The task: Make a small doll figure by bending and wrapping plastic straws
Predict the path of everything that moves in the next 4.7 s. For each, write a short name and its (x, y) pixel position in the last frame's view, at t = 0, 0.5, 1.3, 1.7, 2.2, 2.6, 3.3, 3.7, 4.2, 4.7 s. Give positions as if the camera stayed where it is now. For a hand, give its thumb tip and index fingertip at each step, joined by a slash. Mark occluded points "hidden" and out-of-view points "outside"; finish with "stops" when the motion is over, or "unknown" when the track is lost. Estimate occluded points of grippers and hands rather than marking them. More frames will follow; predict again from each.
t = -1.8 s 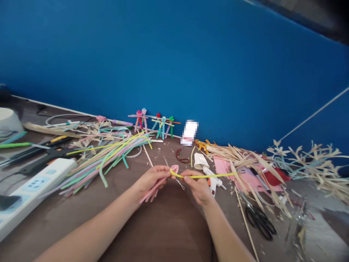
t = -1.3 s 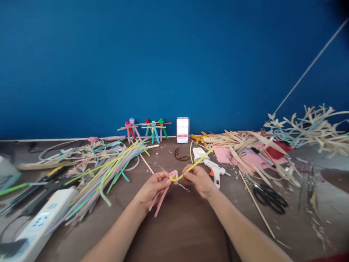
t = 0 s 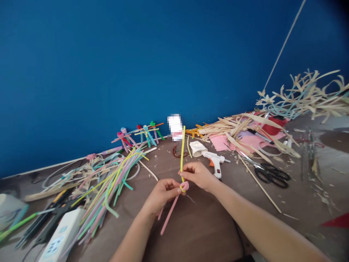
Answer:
folded pink straw doll body: (184, 186) (179, 188) (173, 172) (171, 171) (170, 173) (173, 173) (177, 176) (179, 178) (181, 168) (175, 172)
yellow straw: (182, 159) (177, 172) (196, 189) (195, 174) (188, 171) (182, 174) (178, 180) (177, 182) (179, 170) (173, 175)
left hand: (184, 188)/(183, 190) (184, 186)/(185, 188) (173, 175)/(174, 176) (170, 174)/(172, 179) (170, 175)/(172, 179) (172, 174)/(175, 178) (176, 178)/(179, 177) (176, 184)/(179, 185) (175, 179)/(168, 166) (172, 180)/(173, 168)
right hand: (179, 175)/(179, 176) (180, 180)/(177, 183) (179, 184)/(171, 179) (181, 179)/(171, 176) (182, 176)/(179, 175) (180, 174)/(187, 183) (179, 182)/(184, 184) (180, 184)/(175, 177) (181, 174)/(179, 171) (174, 179)/(176, 179)

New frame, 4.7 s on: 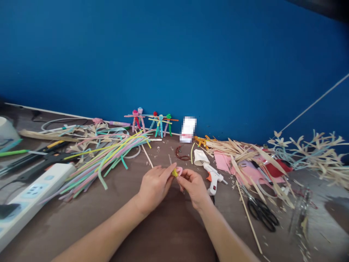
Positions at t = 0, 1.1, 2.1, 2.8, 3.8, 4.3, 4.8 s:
left hand: (172, 176)/(178, 166) (176, 176)/(182, 169) (175, 180)/(174, 187) (178, 178)/(176, 165) (174, 176)/(178, 168) (176, 173)/(178, 169) (177, 176)/(180, 174)

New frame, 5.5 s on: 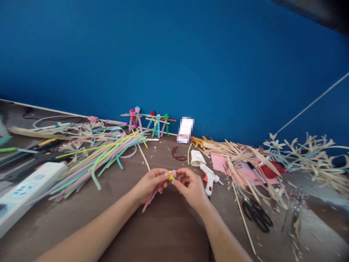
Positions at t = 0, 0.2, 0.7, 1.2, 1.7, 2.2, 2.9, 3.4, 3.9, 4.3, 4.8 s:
folded pink straw doll body: (173, 174) (173, 174) (173, 182) (182, 168) (176, 171) (176, 171) (176, 176) (174, 177) (175, 179) (180, 171) (176, 173)
yellow straw: (171, 176) (170, 176) (169, 184) (178, 169) (172, 173) (172, 173) (173, 177) (170, 178) (172, 181) (176, 172) (173, 174)
left hand: (171, 173)/(173, 179) (171, 173)/(171, 180) (171, 178)/(169, 190) (170, 175)/(167, 158) (169, 178)/(174, 168) (171, 177)/(177, 169) (173, 182)/(178, 176) (170, 181)/(173, 181) (170, 183)/(169, 192) (174, 181)/(171, 168) (168, 179)/(174, 170)
right hand: (173, 182)/(175, 175) (172, 184)/(173, 175) (170, 192)/(171, 186) (179, 173)/(180, 172) (174, 177)/(175, 177) (175, 179)/(174, 178) (174, 183)/(177, 180) (175, 186)/(174, 173) (174, 187)/(173, 181) (179, 173)/(179, 174) (174, 176)/(176, 178)

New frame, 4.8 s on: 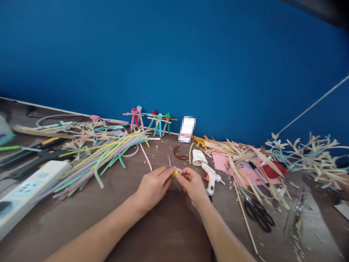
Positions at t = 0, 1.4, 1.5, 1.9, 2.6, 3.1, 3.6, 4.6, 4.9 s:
left hand: (171, 178)/(176, 169) (174, 175)/(178, 170) (174, 176)/(178, 172) (174, 175)/(178, 176) (173, 175)/(172, 184) (175, 177)/(171, 162) (170, 177)/(176, 167) (172, 179)/(178, 169) (172, 180)/(179, 170)
right hand: (176, 175)/(179, 177) (178, 176)/(179, 182) (177, 177)/(179, 182) (177, 180)/(178, 174) (175, 184)/(173, 178) (180, 175)/(180, 173) (176, 176)/(178, 177) (175, 180)/(177, 179) (175, 180)/(178, 180)

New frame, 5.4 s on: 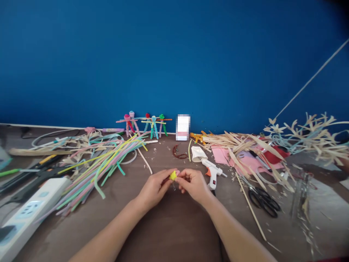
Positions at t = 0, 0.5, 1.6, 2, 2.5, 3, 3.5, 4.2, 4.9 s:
folded pink straw doll body: (177, 173) (176, 172) (171, 169) (176, 175) (175, 177) (175, 179) stops
left hand: (172, 180)/(179, 171) (172, 179)/(177, 170) (171, 174)/(174, 173) (176, 181)/(180, 180) (176, 181)/(176, 185) (176, 184)/(179, 182) (179, 184)/(182, 180) (179, 183)/(180, 178) (179, 186)/(181, 185)
right hand: (175, 179)/(177, 181) (176, 180)/(177, 173) (180, 175)/(178, 167) (177, 180)/(173, 174) (176, 184)/(172, 176) (176, 186)/(173, 178) (179, 185)/(177, 181) (180, 182)/(173, 178) (180, 177)/(177, 179)

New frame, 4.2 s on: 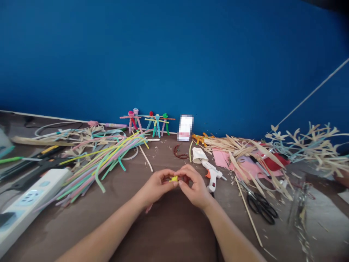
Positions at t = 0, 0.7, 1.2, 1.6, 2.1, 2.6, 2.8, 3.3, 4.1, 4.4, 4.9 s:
left hand: (180, 183)/(181, 178) (180, 185)/(181, 185) (177, 177)/(179, 178) (177, 177)/(179, 178) (177, 178)/(179, 178) (179, 179)/(179, 178) stops
right hand: (180, 182)/(174, 177) (181, 177)/(178, 178) (210, 174)/(218, 186) (219, 178)/(221, 185) (213, 197)/(212, 190) (210, 196)/(209, 192) stops

